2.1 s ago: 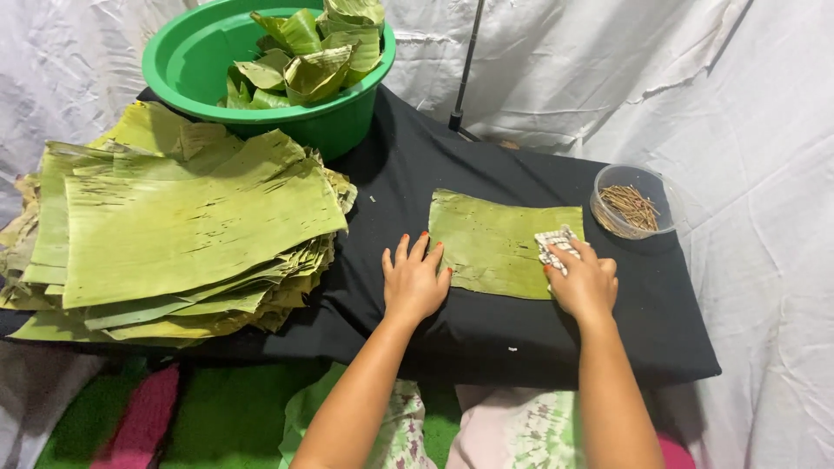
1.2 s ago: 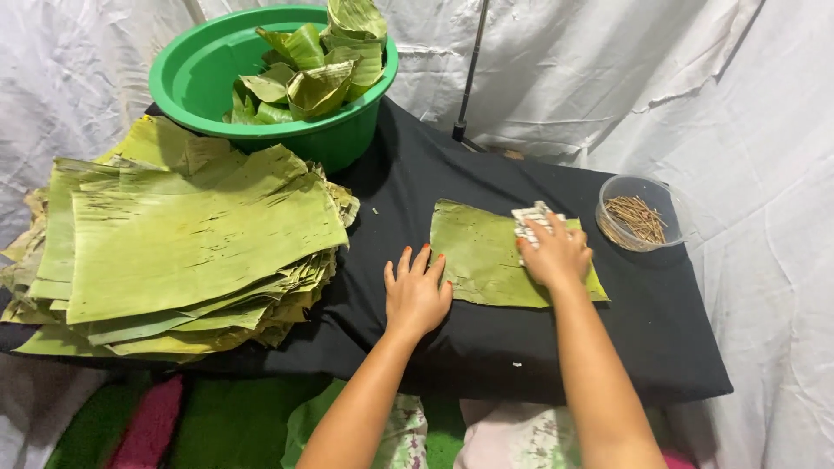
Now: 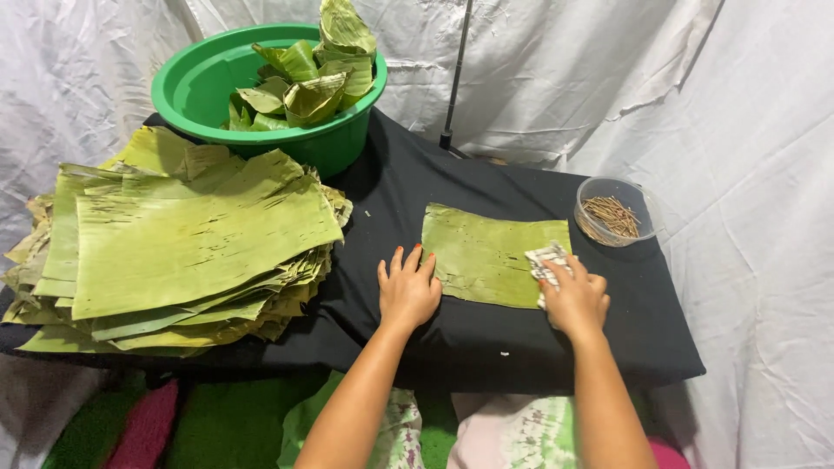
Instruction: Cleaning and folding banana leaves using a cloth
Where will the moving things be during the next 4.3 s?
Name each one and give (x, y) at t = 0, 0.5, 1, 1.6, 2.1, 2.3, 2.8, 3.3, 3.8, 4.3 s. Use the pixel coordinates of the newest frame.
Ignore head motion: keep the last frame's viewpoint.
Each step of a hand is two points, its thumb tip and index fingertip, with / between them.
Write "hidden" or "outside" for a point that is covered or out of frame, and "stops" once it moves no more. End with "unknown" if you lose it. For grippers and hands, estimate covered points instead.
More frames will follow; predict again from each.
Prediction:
white checkered cloth: (550, 270) (521, 247) (502, 277) (495, 264) (465, 261) (439, 258) (470, 212) (475, 239) (428, 214) (506, 238)
left hand: (431, 280)/(431, 258) (433, 279)/(433, 258) (432, 279)/(434, 258) (544, 297)/(534, 273) (509, 291)/(498, 271) (486, 285)/(472, 268) (515, 236)/(502, 221) (517, 270)/(505, 252) (448, 239)/(447, 220) (525, 275)/(531, 251)
right hand: (543, 285)/(545, 268) (509, 260)/(519, 240) (571, 284)/(577, 270) (572, 288)/(571, 274) (575, 292)/(572, 277) (579, 293)/(574, 278) stops

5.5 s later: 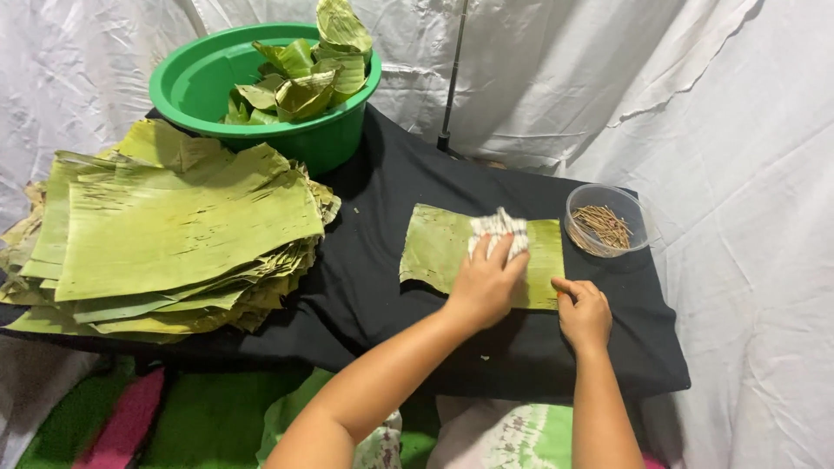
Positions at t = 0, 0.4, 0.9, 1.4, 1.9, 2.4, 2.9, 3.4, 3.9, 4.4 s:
white checkered cloth: (498, 240) (466, 260) (407, 244) (475, 249) (443, 230) (422, 193) (485, 238) (447, 228) (383, 221) (377, 222)
left hand: (520, 274)/(523, 255) (499, 295)/(493, 267) (436, 270)/(430, 250) (505, 285)/(497, 256) (479, 260)/(468, 243) (450, 217)/(438, 196) (516, 276)/(509, 254) (475, 259)/(469, 239) (403, 250)/(404, 233) (405, 282)/(420, 270)

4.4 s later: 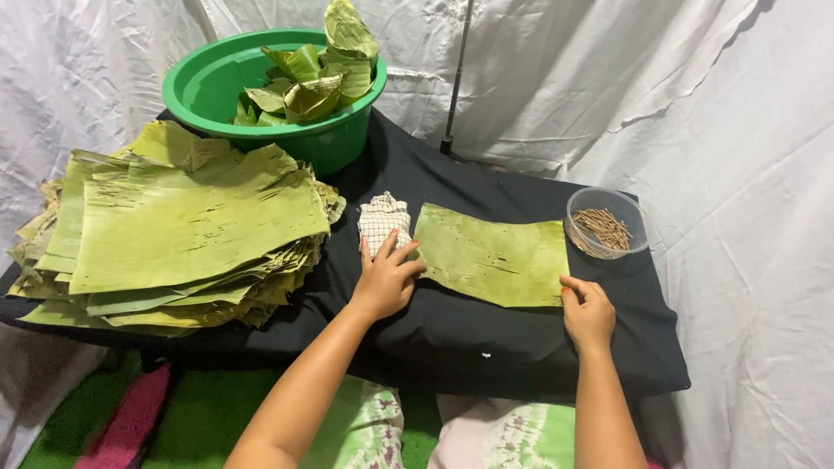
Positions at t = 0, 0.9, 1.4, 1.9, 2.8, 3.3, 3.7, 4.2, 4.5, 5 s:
white checkered cloth: (384, 225) (384, 225) (384, 225) (384, 225) (384, 225) (384, 225) (383, 221) (419, 206) (481, 256) (483, 254)
left hand: (407, 280)/(422, 269) (405, 266)/(410, 263) (404, 239)/(413, 232) (411, 218)/(415, 209) (412, 220)/(416, 219) (415, 222)/(413, 208) (398, 255)/(396, 224) (408, 232)/(414, 201) (495, 284)/(502, 253) (510, 295)/(510, 272)
right hand: (565, 295)/(560, 280) (565, 299)/(557, 289) (603, 277)/(598, 277) (578, 249)/(575, 246) (554, 272)/(550, 256) (556, 270)/(550, 256) stops

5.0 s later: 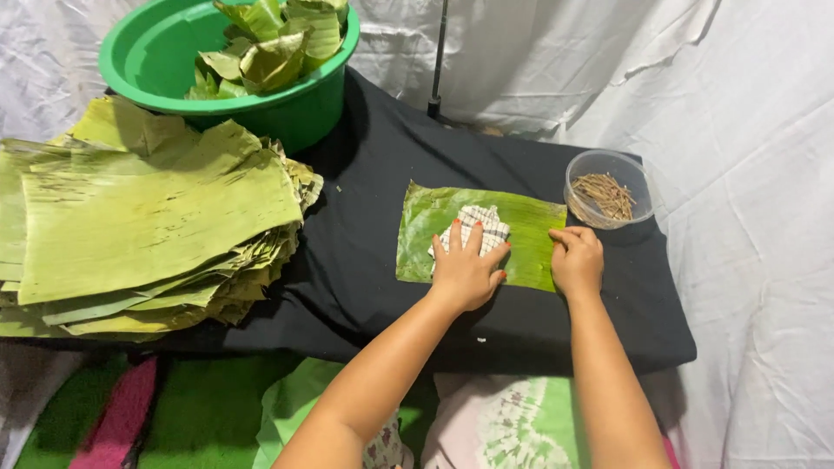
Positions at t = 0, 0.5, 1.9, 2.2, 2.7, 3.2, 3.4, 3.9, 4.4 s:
white checkered cloth: (472, 234) (428, 232) (420, 217) (405, 198) (479, 219) (450, 197) (429, 193) (423, 185) (474, 214)
left hand: (503, 274)/(503, 249) (460, 264)/(459, 239) (445, 234)/(446, 224) (425, 206)/(424, 190) (515, 250)/(514, 233) (482, 220)/(481, 206) (460, 214)/(459, 201) (443, 202)/(451, 190) (501, 243)/(505, 227)

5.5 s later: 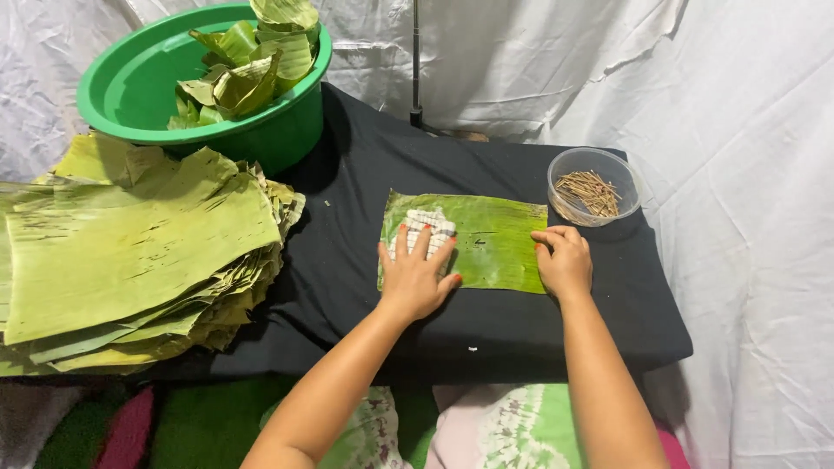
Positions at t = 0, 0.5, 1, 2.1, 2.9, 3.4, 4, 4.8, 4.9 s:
white checkered cloth: (424, 238) (390, 233) (415, 210) (398, 203) (440, 250) (435, 244) (515, 243) (427, 234) (432, 231)
left hand: (456, 276)/(452, 244) (417, 262)/(416, 236) (434, 231)/(440, 211) (420, 228)/(422, 202) (394, 239)/(392, 221) stops
right hand: (541, 249)/(532, 239) (539, 249)/(531, 239) (538, 248)/(531, 239) (538, 249)/(530, 240) (539, 249)/(532, 240) (424, 253)/(432, 232) (492, 270)/(494, 242) (407, 265)/(408, 233) (408, 261)/(415, 229)

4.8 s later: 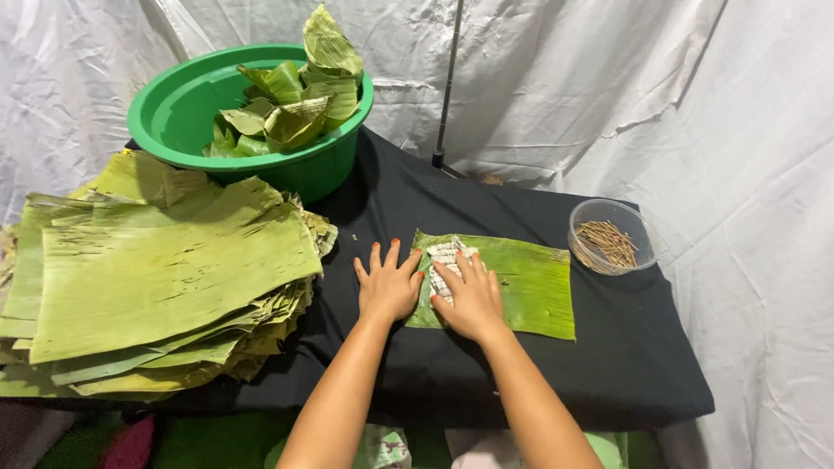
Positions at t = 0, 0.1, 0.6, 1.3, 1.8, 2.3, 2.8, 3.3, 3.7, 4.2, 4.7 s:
white checkered cloth: (452, 268) (457, 266) (546, 262) (453, 256) (514, 246) (545, 247) (463, 260) (538, 263) (531, 255) (485, 271) (549, 276)
right hand: (434, 299)/(436, 266) (435, 295)/(442, 263) (531, 284)/(529, 265) (438, 281)/(437, 256) (495, 264)/(499, 244) (535, 265)/(536, 247) (450, 290)/(451, 262) (520, 284)/(523, 263) (522, 279)/(518, 259) (471, 299)/(471, 273) (543, 305)/(541, 285)

